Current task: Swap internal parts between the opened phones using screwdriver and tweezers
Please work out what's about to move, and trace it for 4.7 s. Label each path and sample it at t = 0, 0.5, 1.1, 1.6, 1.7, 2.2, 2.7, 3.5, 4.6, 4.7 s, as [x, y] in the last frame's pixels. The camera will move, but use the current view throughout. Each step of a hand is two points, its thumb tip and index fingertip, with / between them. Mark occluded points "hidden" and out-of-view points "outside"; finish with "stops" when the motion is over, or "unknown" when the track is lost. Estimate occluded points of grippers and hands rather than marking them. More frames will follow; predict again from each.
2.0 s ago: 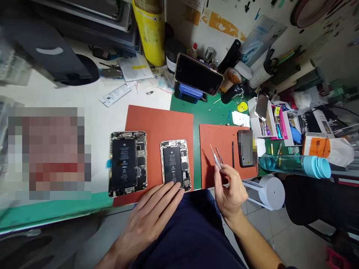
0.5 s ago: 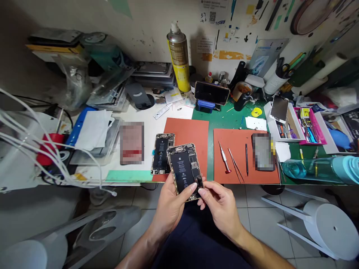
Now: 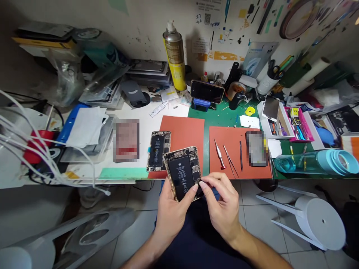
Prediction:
opened gold-framed phone: [185, 174] [187, 177] [190, 177] [190, 177] [191, 177] [191, 177] [192, 176] [192, 174] [193, 172] [193, 172]
left hand: [197, 184]/[186, 173] [197, 188]/[186, 172] [202, 185]/[190, 172] [202, 186]/[191, 173] [202, 186]/[191, 173] [203, 187]/[191, 178] [204, 186]/[192, 174] [201, 182]/[191, 172] stops
right hand: [205, 183]/[200, 180] [211, 190]/[198, 186] [209, 186]/[202, 183] [208, 186]/[201, 183] [208, 186]/[201, 184] [209, 186]/[207, 186] [207, 185]/[208, 185] [214, 188]/[201, 184] [213, 197]/[203, 181] [215, 193]/[208, 177]

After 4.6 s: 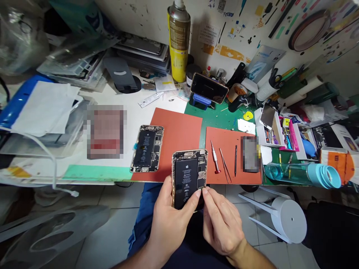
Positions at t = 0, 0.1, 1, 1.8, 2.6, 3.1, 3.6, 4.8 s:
opened gold-framed phone: [189, 179] [189, 178] [191, 180] [192, 181] [192, 182] [194, 184] [189, 182] [185, 178]
metal tweezers: [225, 165] [225, 165] [225, 165] [225, 165] [225, 165] [225, 165] [225, 165] [229, 189]
left hand: [198, 187]/[189, 176] [199, 187]/[188, 175] [203, 189]/[189, 177] [205, 189]/[192, 174] [205, 192]/[192, 173] [203, 190]/[194, 174] [199, 185]/[189, 169] [200, 179]/[186, 169]
right hand: [209, 207]/[203, 193] [211, 202]/[208, 187] [210, 192]/[212, 189] [210, 191]/[212, 192] [209, 194]/[211, 188] [210, 190]/[211, 191] [223, 183]/[219, 184] [223, 190]/[227, 187]

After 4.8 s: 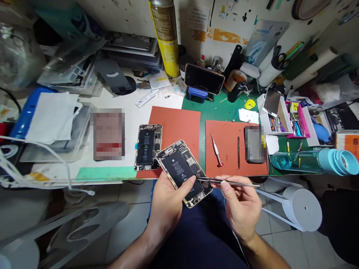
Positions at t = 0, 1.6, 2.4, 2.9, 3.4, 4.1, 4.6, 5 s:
opened gold-framed phone: [184, 173] [202, 194] [204, 191] [204, 190] [204, 191] stops
metal tweezers: [229, 182] [267, 182] [230, 191] [229, 190] [225, 183] stops
left hand: [198, 173]/[186, 164] [199, 183]/[207, 180] [198, 197]/[197, 181] [196, 203]/[196, 188] [192, 207]/[193, 193] [197, 205]/[199, 192] stops
right hand: [224, 184]/[227, 180] [270, 167]/[251, 177] [221, 191]/[222, 189] [220, 189]/[221, 187] [222, 181]/[220, 181] stops

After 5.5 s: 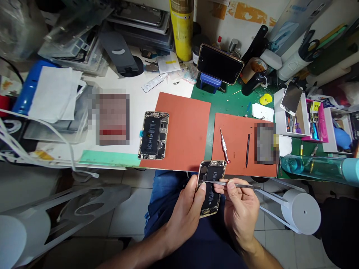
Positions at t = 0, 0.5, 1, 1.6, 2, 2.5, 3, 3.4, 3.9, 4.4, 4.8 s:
metal tweezers: [233, 185] [234, 184] [234, 184] [239, 187] [237, 183] [236, 181] stops
left hand: [202, 194]/[202, 185] [204, 196]/[206, 188] [207, 191]/[208, 186] [205, 186]/[209, 186] [208, 185]/[211, 193] [209, 189]/[213, 198] [209, 191]/[212, 198] [208, 192]/[209, 199] [211, 187]/[211, 199] [213, 185]/[219, 182] [215, 184]/[220, 184]
right hand: [230, 182]/[229, 182] [232, 182]/[230, 182] [231, 181]/[230, 181] [245, 183]/[238, 186] [218, 186]/[230, 168] [215, 186]/[226, 170] [215, 186]/[226, 173] [213, 187]/[225, 173] [213, 186]/[222, 172] [217, 183]/[221, 171] [218, 181]/[221, 171]

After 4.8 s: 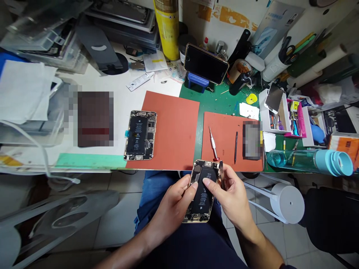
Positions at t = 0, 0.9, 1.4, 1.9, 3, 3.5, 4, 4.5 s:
opened gold-framed phone: [202, 191] [180, 169] [184, 173] [186, 175] [185, 185] stops
metal tweezers: [222, 174] [224, 177] [218, 178] [216, 183] [215, 197] [216, 198] [217, 196] [219, 194]
left hand: [203, 181]/[209, 181] [189, 171]/[180, 154] [194, 177]/[184, 160] [196, 178]/[185, 160] [173, 164]/[178, 166] [173, 165]/[179, 165] [172, 164]/[179, 163] [188, 170]/[187, 163]
right hand: [206, 178]/[210, 168] [204, 175]/[203, 173] [201, 177]/[200, 182] [203, 180]/[201, 190] [201, 191]/[197, 194] stops

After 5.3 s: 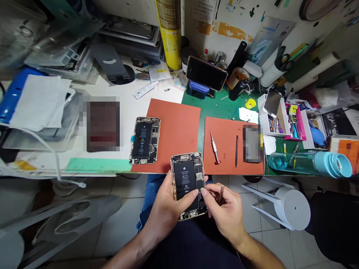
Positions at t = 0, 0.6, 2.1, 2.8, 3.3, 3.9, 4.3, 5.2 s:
opened gold-framed phone: [189, 186] [190, 186] hidden [183, 189] [186, 185] [186, 185] [187, 185] [180, 185]
metal tweezers: [221, 195] [222, 195] hidden hidden [216, 188] [216, 188] [216, 187] [241, 169]

